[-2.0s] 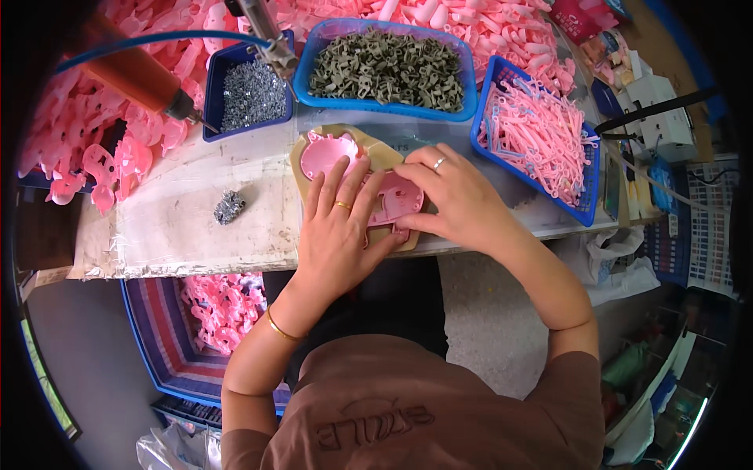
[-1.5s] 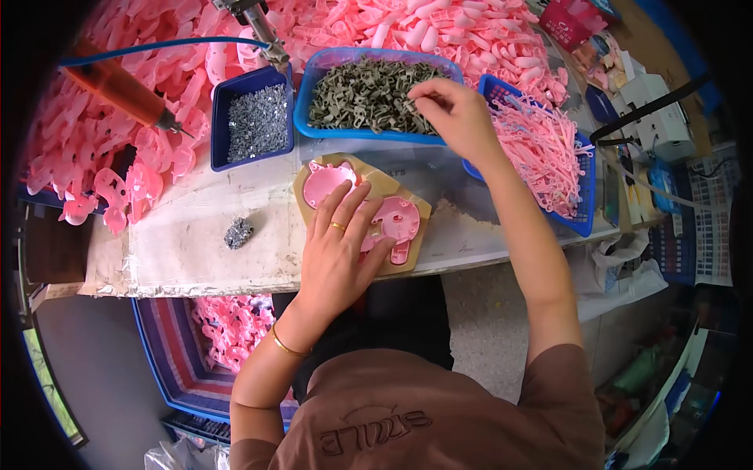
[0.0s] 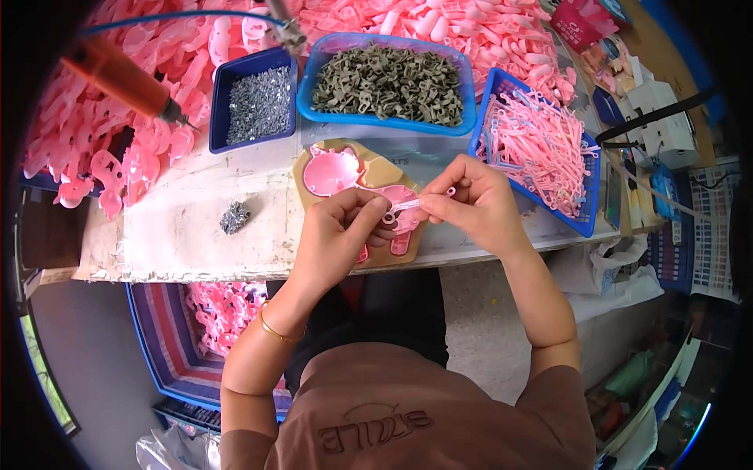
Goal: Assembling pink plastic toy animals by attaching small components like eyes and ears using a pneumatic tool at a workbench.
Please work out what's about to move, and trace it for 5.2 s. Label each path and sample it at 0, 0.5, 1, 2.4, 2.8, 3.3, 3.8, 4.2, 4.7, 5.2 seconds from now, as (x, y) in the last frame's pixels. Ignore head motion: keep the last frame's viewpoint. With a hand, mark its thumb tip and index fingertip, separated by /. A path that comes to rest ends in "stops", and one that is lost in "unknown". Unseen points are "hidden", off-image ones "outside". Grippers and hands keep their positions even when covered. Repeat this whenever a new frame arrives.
pink animal body shell: (365, 197) (365, 197) (365, 197) (346, 201) (358, 204) (359, 202) (336, 219) (331, 204) (331, 204) (346, 206)
orange electric screwdriver: (124, 79) (124, 79) (124, 79) (124, 79) (124, 79) (124, 79) (118, 57) (179, 41) (226, 42) (262, 64)
thin pink linkage rod: (419, 202) (415, 209) (408, 221) (363, 212) (382, 215) (381, 212) (372, 213) (362, 215) stops
small olive-gray plastic clip: (387, 217) (391, 220) (386, 231) (352, 217) stops
left hand: (379, 198)/(385, 207) (380, 205)/(381, 216) (384, 220)/(385, 227) (352, 225)/(343, 209) (359, 218)/(338, 214) (361, 215)/(340, 210) (317, 193)/(309, 187) (265, 130)/(258, 123) (277, 112)/(266, 105) (358, 207)/(342, 199)
right hand: (426, 201)/(435, 193) (428, 213)/(440, 208) (422, 217)/(428, 209) (375, 217)/(371, 211) (405, 217)/(407, 207) (401, 212)/(405, 203) (118, 59)/(132, 9) (174, 77)/(193, 34) (230, 85)/(237, 53) (278, 149)/(260, 109)

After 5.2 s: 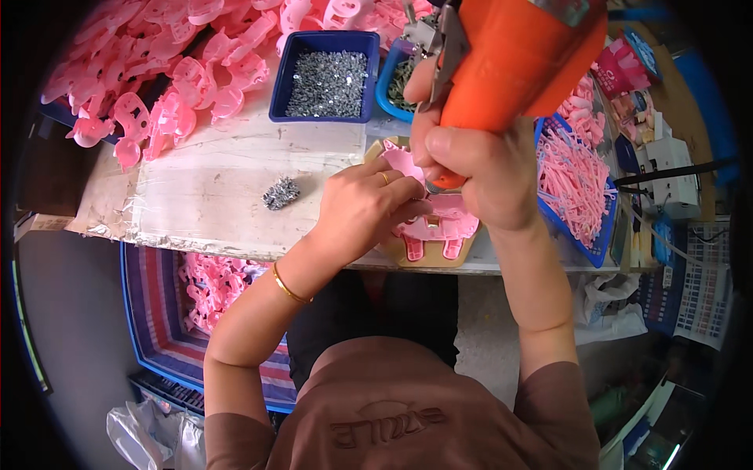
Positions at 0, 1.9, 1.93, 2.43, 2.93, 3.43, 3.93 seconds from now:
pink animal body shell: (433, 206) (432, 200) (432, 199) (414, 209) (424, 202) stops
orange electric screwdriver: (506, 70) (538, 137) (536, 137) (396, 62) (153, 39) stops
black pneumatic tool with blue hose: hidden hidden hidden hidden (437, 15) (502, 109) (499, 89)
left hand: (421, 208)/(409, 196) (448, 246)/(441, 224) (447, 246)/(441, 223) (436, 264)/(443, 237) (444, 285)/(457, 247) (443, 265)/(440, 225) (439, 269)/(440, 230)
right hand: (431, 138)/(407, 92) (478, 158)/(476, 152) (477, 158)/(476, 153) (406, 139)/(407, 63) unknown

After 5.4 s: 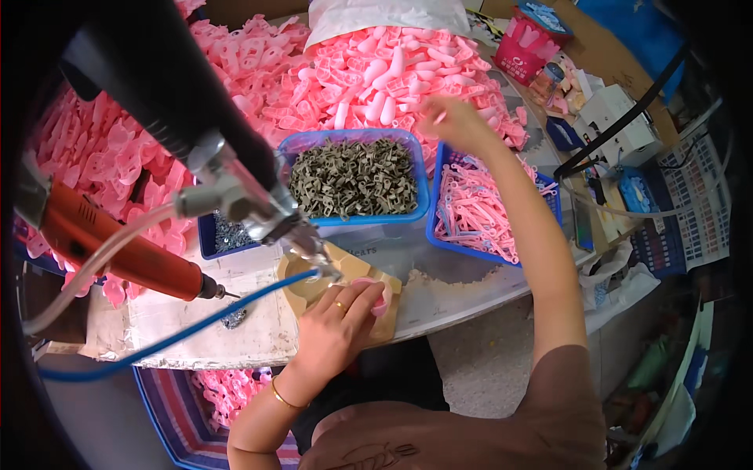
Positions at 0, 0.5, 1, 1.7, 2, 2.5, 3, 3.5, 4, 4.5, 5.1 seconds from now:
pink animal body shell: hidden hidden hidden hidden (136, 265) (213, 283) (347, 284) (343, 285) stops
pink toy leg piece: (374, 296) (375, 302) (340, 313) (341, 331) stops
pink toy leg piece: hidden (462, 68) (370, 241) (384, 305) (379, 306) (376, 322) stops
left hand: (367, 313)/(375, 284) (384, 333)/(384, 305) (357, 335)/(353, 313) (305, 333)/(298, 315) (159, 273)/(142, 266) (168, 326)/(174, 308) (337, 335)/(280, 288) (348, 329)/(316, 279) (350, 325)/(327, 278) (349, 321)/(333, 281) (359, 282)/(355, 260)
right hand: (423, 133)/(416, 115) (465, 67)/(463, 58) (384, 224)/(371, 218) (380, 300)/(381, 285) (379, 295)/(374, 276) (298, 302)/(284, 261) (367, 321)/(352, 317) (385, 306)/(367, 269) (387, 307)/(371, 272) (356, 193)/(358, 186) (361, 186)/(363, 178)

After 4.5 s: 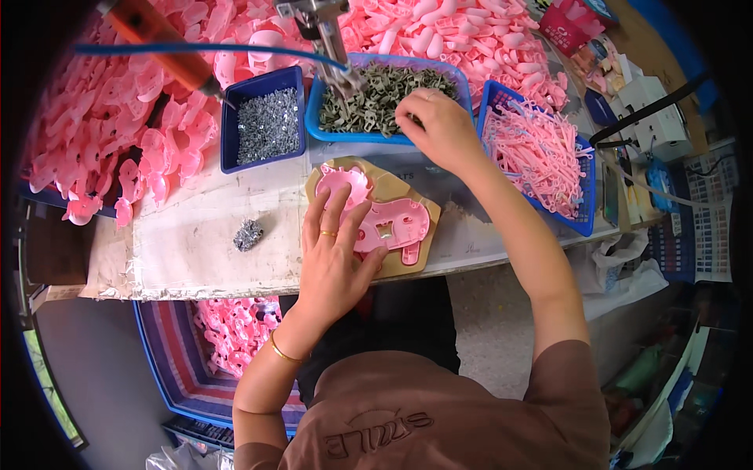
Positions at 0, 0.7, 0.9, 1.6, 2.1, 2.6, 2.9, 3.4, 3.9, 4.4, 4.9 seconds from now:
pink animal body shell: (374, 215) (374, 215) (374, 215) (374, 215) (374, 215) (374, 215) (374, 215) (374, 215) (358, 212) (359, 213) (371, 216)
thin pink linkage rod: hidden hidden hidden hidden (472, 140) (424, 197) (423, 202) (416, 228) (371, 227) (370, 228) (388, 226)
small olive-gray plastic clip: hidden (415, 97) (417, 104) (395, 182) (403, 195) (394, 210) (394, 215) (392, 237) (360, 231) stops
left hand: (377, 251)/(368, 202) (397, 206)/(396, 181) (388, 163)/(389, 147) (385, 178)/(392, 175) (391, 192)/(393, 189) (385, 200)/(392, 197) (383, 204)/(387, 203) (383, 229)/(384, 231) (345, 229)/(348, 210) (355, 247)/(355, 217) (353, 246)/(353, 224)
right hand: (400, 118)/(403, 111) (407, 110)/(410, 103) (414, 109)/(418, 103) (552, 139)/(558, 137) (463, 156)/(466, 160) (416, 200)/(420, 199) (417, 205)/(420, 203) (404, 229)/(407, 221) (377, 233)/(373, 219) (381, 231)/(374, 225) (412, 221)/(409, 211)

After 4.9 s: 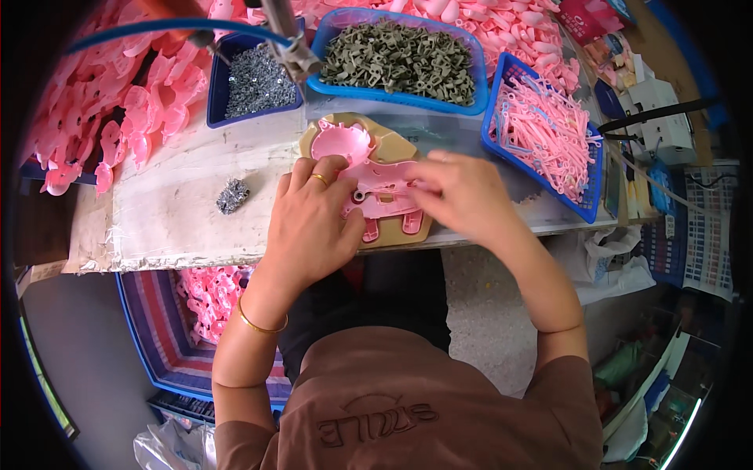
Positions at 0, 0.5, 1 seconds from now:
pink animal body shell: (371, 179) (371, 176) (382, 193)
right hand: (416, 187)/(414, 176) (404, 191)/(408, 184) (236, 98)/(246, 61)

